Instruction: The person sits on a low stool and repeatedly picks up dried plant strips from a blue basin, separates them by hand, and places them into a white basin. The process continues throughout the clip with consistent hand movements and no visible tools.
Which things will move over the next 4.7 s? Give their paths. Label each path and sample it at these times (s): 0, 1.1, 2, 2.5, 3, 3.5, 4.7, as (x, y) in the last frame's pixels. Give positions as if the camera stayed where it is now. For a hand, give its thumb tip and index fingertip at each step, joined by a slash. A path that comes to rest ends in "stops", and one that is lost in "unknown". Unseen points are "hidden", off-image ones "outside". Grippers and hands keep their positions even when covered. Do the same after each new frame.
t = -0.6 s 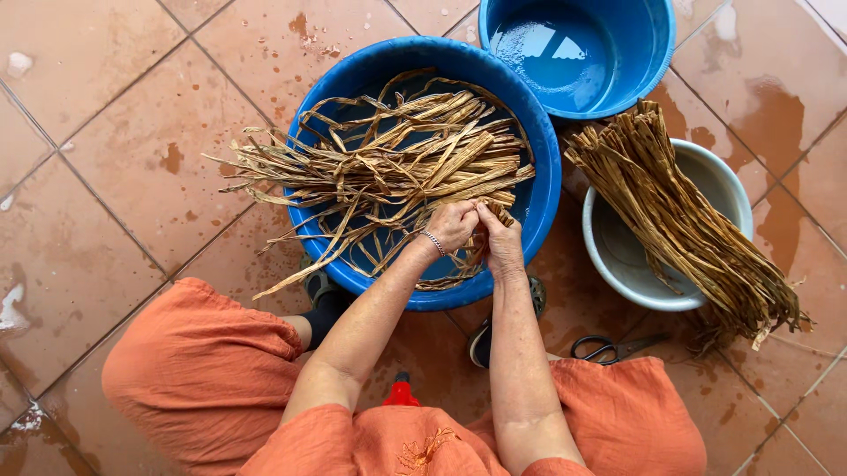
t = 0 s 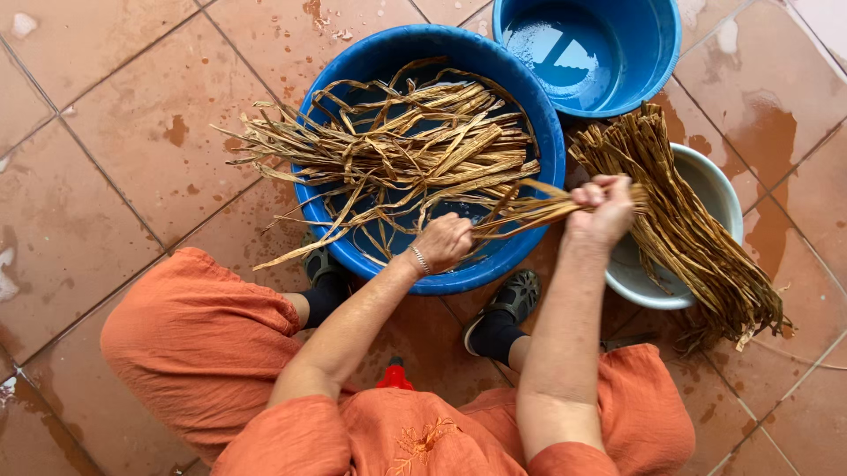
small bunch of dried plant strips: (532, 210) (560, 167) (461, 253) (510, 161) (462, 161) (393, 108) (291, 117)
left hand: (465, 235)/(460, 240) (531, 194)/(532, 176) (401, 247)/(398, 241) (514, 193)/(502, 132) (486, 38)/(478, 83) outside outside
right hand: (632, 177)/(614, 182) (713, 79)/(668, 102) (471, 222)/(469, 222) (532, 122)/(513, 120) (474, 137)/(456, 112) (398, 165)/(395, 160) (397, 195)/(401, 192)

